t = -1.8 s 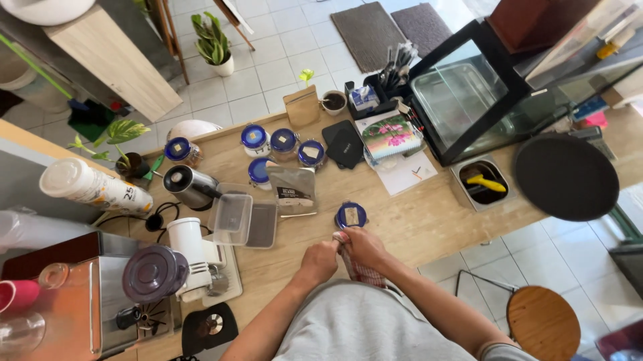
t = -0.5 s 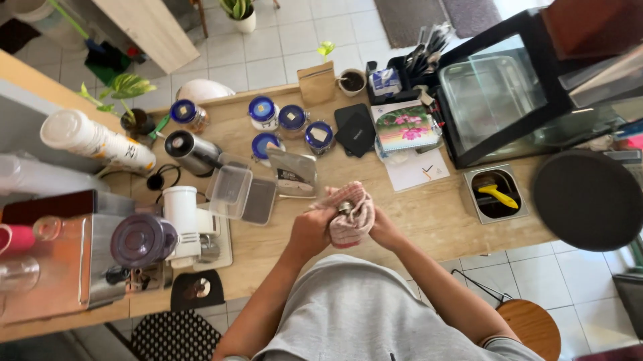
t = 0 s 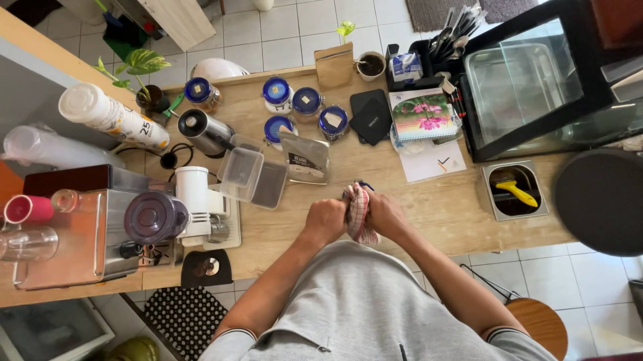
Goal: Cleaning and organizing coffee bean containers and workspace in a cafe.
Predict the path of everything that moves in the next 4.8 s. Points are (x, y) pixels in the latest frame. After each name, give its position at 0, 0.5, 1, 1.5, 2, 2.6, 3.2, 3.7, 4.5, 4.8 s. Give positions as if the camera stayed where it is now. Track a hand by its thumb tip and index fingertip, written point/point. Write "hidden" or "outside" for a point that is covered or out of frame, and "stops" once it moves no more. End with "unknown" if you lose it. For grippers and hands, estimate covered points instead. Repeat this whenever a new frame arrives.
red and white checkered cloth: (359, 214) (347, 217) (329, 217) (322, 216) (321, 229) (314, 231) (317, 223) (319, 180) (329, 199) (318, 193)
small metal scoop: hidden hidden hidden hidden hidden (312, 200) (311, 188) (331, 189) hidden hidden
left hand: (344, 216)/(338, 220) (346, 217)/(337, 206) (320, 210)/(308, 215) (322, 214)/(312, 216) (317, 212)/(315, 209) (323, 204)/(320, 197) (314, 188)/(314, 178) (320, 194)/(329, 181) (313, 183)/(325, 200) (304, 174)/(306, 198)
right hand: (368, 211)/(359, 193) (347, 216)/(351, 204) (346, 221)/(342, 198) (323, 222)/(319, 194) (327, 211)/(332, 204) (323, 211)/(325, 205) (320, 211)/(322, 201) (329, 198)/(335, 179) (332, 227)/(324, 193) (334, 213)/(327, 186)

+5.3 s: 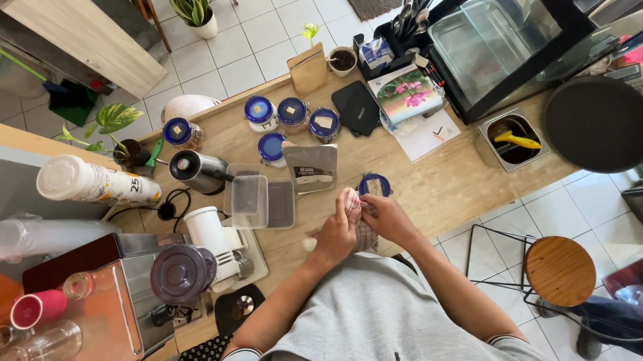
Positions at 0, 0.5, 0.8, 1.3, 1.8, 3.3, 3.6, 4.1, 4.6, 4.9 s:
red and white checkered cloth: (358, 221) (373, 200) (375, 191) (364, 224) (359, 231) (363, 225) (353, 217) (364, 221) (423, 192) (456, 169)
crumpled white tissue: (309, 244) (275, 253) stops
left hand: (359, 210)/(348, 199) (367, 234)/(355, 190) (336, 210)/(339, 193) (365, 220)/(355, 206) (361, 210)/(349, 225) (359, 223)/(355, 234) (349, 213)/(356, 213) (355, 217)/(358, 204) (401, 194)/(401, 177) (466, 199)/(463, 187)
right hand: (359, 218)/(355, 202) (391, 181)/(384, 176) (417, 168)/(413, 156) (372, 210)/(361, 199) (367, 218)/(355, 197) (371, 215)/(366, 193) (368, 221)/(362, 200) (366, 240)/(360, 224) (428, 204)/(426, 178) (453, 184)/(459, 163)

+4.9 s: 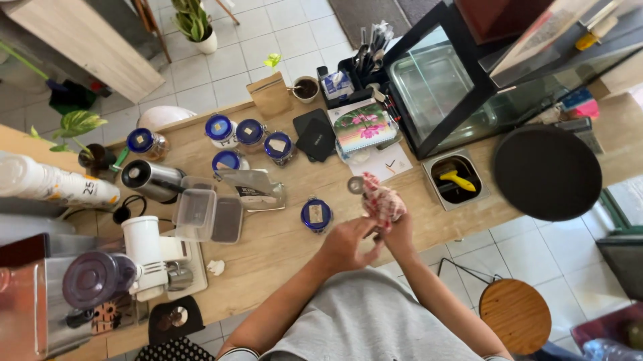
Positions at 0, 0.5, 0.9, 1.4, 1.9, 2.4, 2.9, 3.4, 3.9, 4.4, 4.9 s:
red and white checkered cloth: (382, 203) (384, 227) (391, 200) (326, 237) (299, 249) (335, 239) (340, 238) (363, 210) (357, 249) (363, 245) (360, 223)
small metal scoop: (362, 193) (349, 208) (340, 221) (331, 213) (322, 206) (313, 198) (316, 221) (311, 203) (346, 229) (335, 212) (329, 228)
left hand: (377, 234)/(375, 221) (363, 214)/(367, 207) (330, 228)/(338, 215) (307, 230)/(315, 218) (277, 232)/(297, 225) (312, 234)/(314, 210) (317, 232)/(319, 212) (308, 215)/(311, 209) (338, 232)/(330, 237) (334, 219)/(331, 227) (348, 235)/(347, 238)
right hand: (378, 217)/(386, 197) (395, 236)/(384, 214) (394, 210)/(386, 188) (339, 250)/(319, 233) (303, 257)/(294, 247) (327, 232)/(328, 213) (340, 237)/(342, 213) (364, 224)/(369, 189) (351, 238)/(350, 214) (360, 223)/(352, 208) (369, 229)/(353, 207)

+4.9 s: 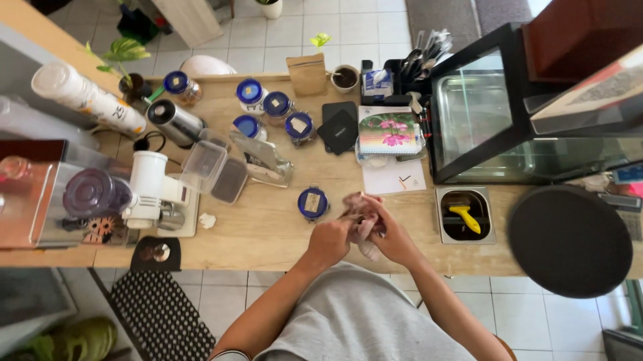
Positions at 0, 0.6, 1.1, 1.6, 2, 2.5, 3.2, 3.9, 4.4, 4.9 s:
red and white checkered cloth: (364, 223) (361, 260) (288, 239) (274, 233) (275, 211) (270, 215) (275, 210) (279, 200) (270, 216) (274, 228)
small metal scoop: (333, 218) (321, 234) hidden hidden hidden hidden hidden hidden (275, 206) (278, 206)
left hand: (349, 230)/(346, 233) (315, 238)/(316, 243) (287, 232)/(285, 238) (268, 218)/(272, 218) (267, 206)/(267, 210) (269, 209)/(268, 211) (269, 207)/(263, 205) (263, 204)/(266, 209) (272, 210)/(276, 204) (279, 206)/(277, 210)
right hand: (370, 231)/(361, 205) (357, 247)/(353, 229) (298, 228)/(289, 204) (290, 222)/(276, 204) (292, 207)/(292, 192) (283, 207)/(278, 187) (284, 204)/(289, 206) (305, 200)/(305, 185) (279, 222)/(283, 209) (283, 218)/(288, 216)

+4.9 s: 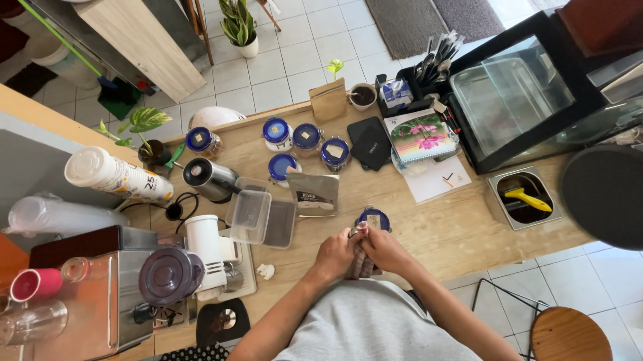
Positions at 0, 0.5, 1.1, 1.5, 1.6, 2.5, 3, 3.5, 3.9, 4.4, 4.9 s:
red and white checkered cloth: (362, 256) (364, 184) (337, 234) (372, 208) (404, 195) (406, 201) stops
small metal scoop: (356, 233) hidden hidden hidden (339, 223) (405, 233) (392, 229) stops
silver coffee bean pouch: (314, 194) (314, 194) (314, 194) (314, 194) (314, 194) (314, 194) (339, 182) (424, 150) (471, 169) stops
spiral desk calendar with flower picture: (421, 136) (421, 136) (421, 136) (421, 136) (421, 136) (421, 136) (421, 136) (421, 136) (421, 136) (402, 139) (410, 108)
left hand: (365, 232)/(353, 237) (350, 231)/(348, 225) (348, 255)/(350, 255) (340, 232)/(339, 237) (340, 229)/(338, 239) (325, 198)/(301, 183) (327, 173)/(319, 175) (411, 140)/(402, 137) (428, 150)/(429, 144) (398, 156)/(398, 148) (392, 107)/(393, 103)
right hand: (363, 243)/(366, 239) (367, 236)/(371, 210) (358, 245)/(354, 215) (397, 220)/(391, 200) (418, 216)/(418, 195) (412, 206)/(406, 198) (410, 217)/(409, 210) (428, 219)/(437, 203) stops

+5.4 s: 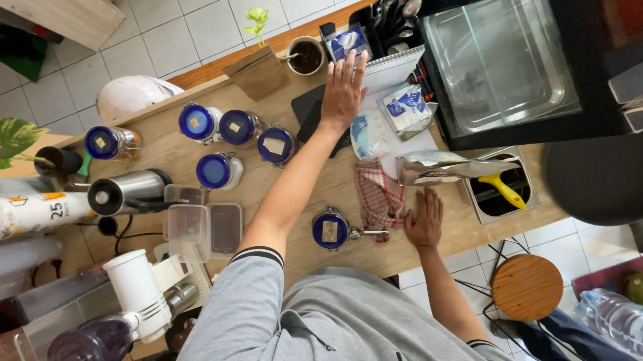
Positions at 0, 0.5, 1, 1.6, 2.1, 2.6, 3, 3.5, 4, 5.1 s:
red and white checkered cloth: (379, 197) (379, 197) (379, 197) (380, 197) (268, 195) (251, 222) (257, 213) (269, 210) (231, 210) (267, 185)
black square scale mat: (314, 124) (327, 125) (322, 111) stops
blue-lidded glass jar with large white label: (275, 146) (275, 146) (275, 146) (272, 186) (254, 215) hidden hidden hidden (254, 240) (271, 208)
left hand: (366, 85)/(361, 53) (339, 155)/(335, 132) (319, 135)/(322, 131) (296, 185)/(274, 156) (272, 218)/(267, 204) (247, 227)/(252, 233) (263, 226)/(267, 229) (252, 217)/(254, 216) (212, 246)/(212, 243) (287, 228)/(255, 192)
right hand: (409, 211)/(420, 192) (409, 213)/(419, 193) (412, 216)/(422, 194) (403, 197)/(411, 190) (310, 209)/(307, 195) (274, 206)/(278, 192) (257, 212)/(248, 190) (279, 184)/(285, 178) (288, 196)/(280, 192) (287, 209)/(289, 193)

